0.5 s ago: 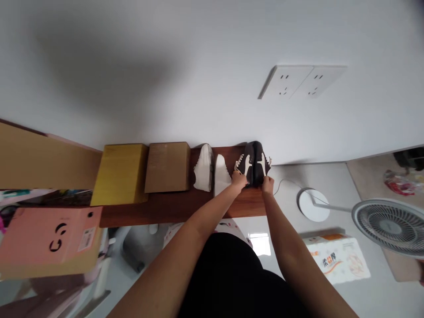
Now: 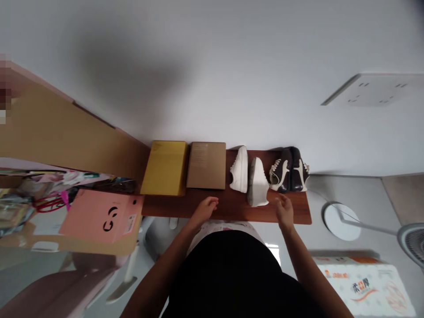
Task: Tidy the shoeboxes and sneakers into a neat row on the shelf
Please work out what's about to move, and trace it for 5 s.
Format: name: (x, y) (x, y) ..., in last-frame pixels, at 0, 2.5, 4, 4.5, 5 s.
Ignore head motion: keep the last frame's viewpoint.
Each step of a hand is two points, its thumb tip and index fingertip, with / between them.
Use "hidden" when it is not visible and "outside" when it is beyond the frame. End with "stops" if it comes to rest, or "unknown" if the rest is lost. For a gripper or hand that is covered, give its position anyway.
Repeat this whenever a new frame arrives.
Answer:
yellow shoebox: (165, 168) (160, 170) (157, 173) (171, 172) (160, 169)
left hand: (216, 203)/(219, 201) (139, 175)/(146, 173) unknown
right hand: (275, 197)/(278, 195) (162, 179)/(170, 177) (158, 186)/(173, 174) (172, 185)/(180, 175) (163, 184)/(170, 177)

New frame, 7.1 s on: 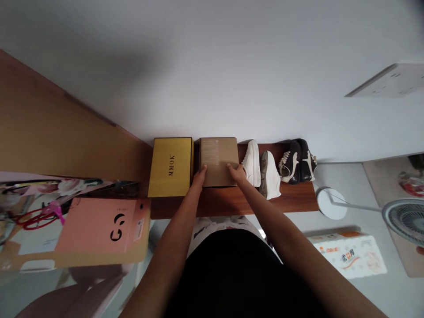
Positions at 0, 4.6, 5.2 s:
left hand: (206, 166)/(206, 168) (254, 182)/(243, 173) (261, 181)/(256, 176)
right hand: (228, 165)/(233, 164) (269, 197)/(272, 191) (271, 194)/(275, 192)

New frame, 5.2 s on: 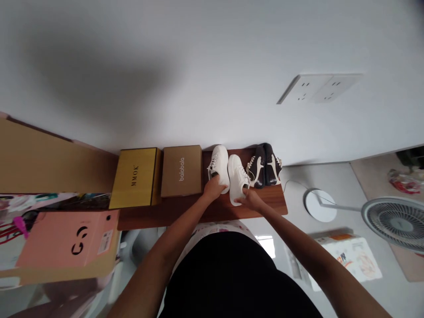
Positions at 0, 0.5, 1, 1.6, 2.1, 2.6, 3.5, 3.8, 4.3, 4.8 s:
white sneaker: (237, 178) (236, 167) stops
left hand: (225, 188)/(221, 183) (224, 186)/(223, 182) (225, 185)/(224, 182) (233, 185)/(233, 180) (259, 189)/(255, 184) (262, 185)/(259, 180) (264, 182)/(263, 180) (252, 191)/(253, 182) (134, 207)/(138, 209) (120, 209)/(118, 208)
right hand: (235, 201)/(239, 199) (232, 189)/(234, 187) (231, 187)/(231, 186) (248, 181)/(252, 176) (269, 183)/(272, 182) (272, 184)/(275, 182) (270, 182)/(268, 180) (261, 185)/(262, 180) (196, 202)/(196, 203) (187, 199)/(202, 195)

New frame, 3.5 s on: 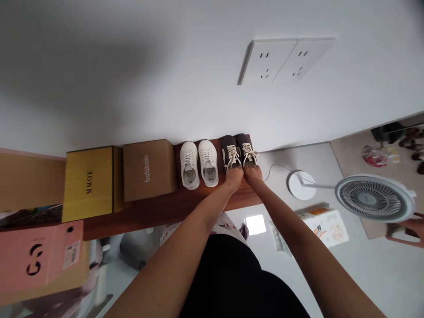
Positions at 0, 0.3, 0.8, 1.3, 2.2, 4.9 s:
yellow shoebox: (91, 183) (91, 183) (91, 183) (79, 191) (97, 182) (97, 182)
brown cardboard shoebox: (149, 170) (149, 170) (149, 170) (149, 180) (148, 169) (148, 169)
left hand: (240, 174)/(240, 172) (225, 187)/(226, 177) (95, 217)/(101, 218) (71, 225)/(70, 223) (119, 232)/(121, 221) (231, 187)/(231, 182)
right hand: (247, 173)/(246, 171) (236, 179)/(238, 173) (166, 203)/(168, 204) (150, 204)/(171, 196) (151, 215)/(149, 203) unknown

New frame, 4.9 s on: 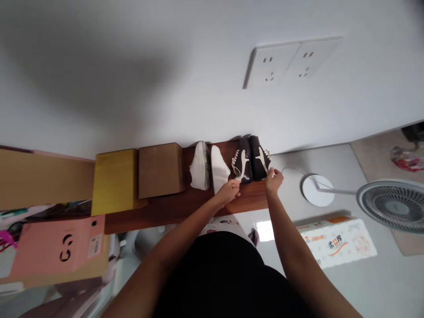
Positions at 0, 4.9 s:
yellow shoebox: (117, 180) (106, 193)
left hand: (238, 188)/(239, 184) (96, 208)/(107, 203)

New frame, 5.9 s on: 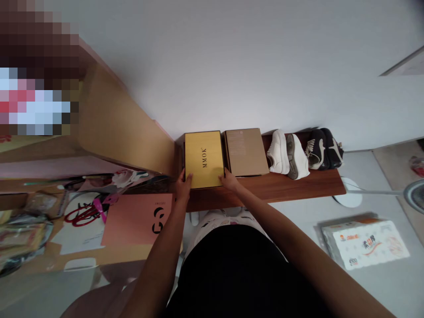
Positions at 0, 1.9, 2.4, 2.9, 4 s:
brown cardboard shoebox: (246, 152) (251, 149) (249, 154) (260, 154) (248, 152)
left hand: (192, 174)/(187, 169) (253, 172)/(237, 161) (251, 173)/(237, 164) (240, 170)/(234, 168) (237, 166)/(230, 163)

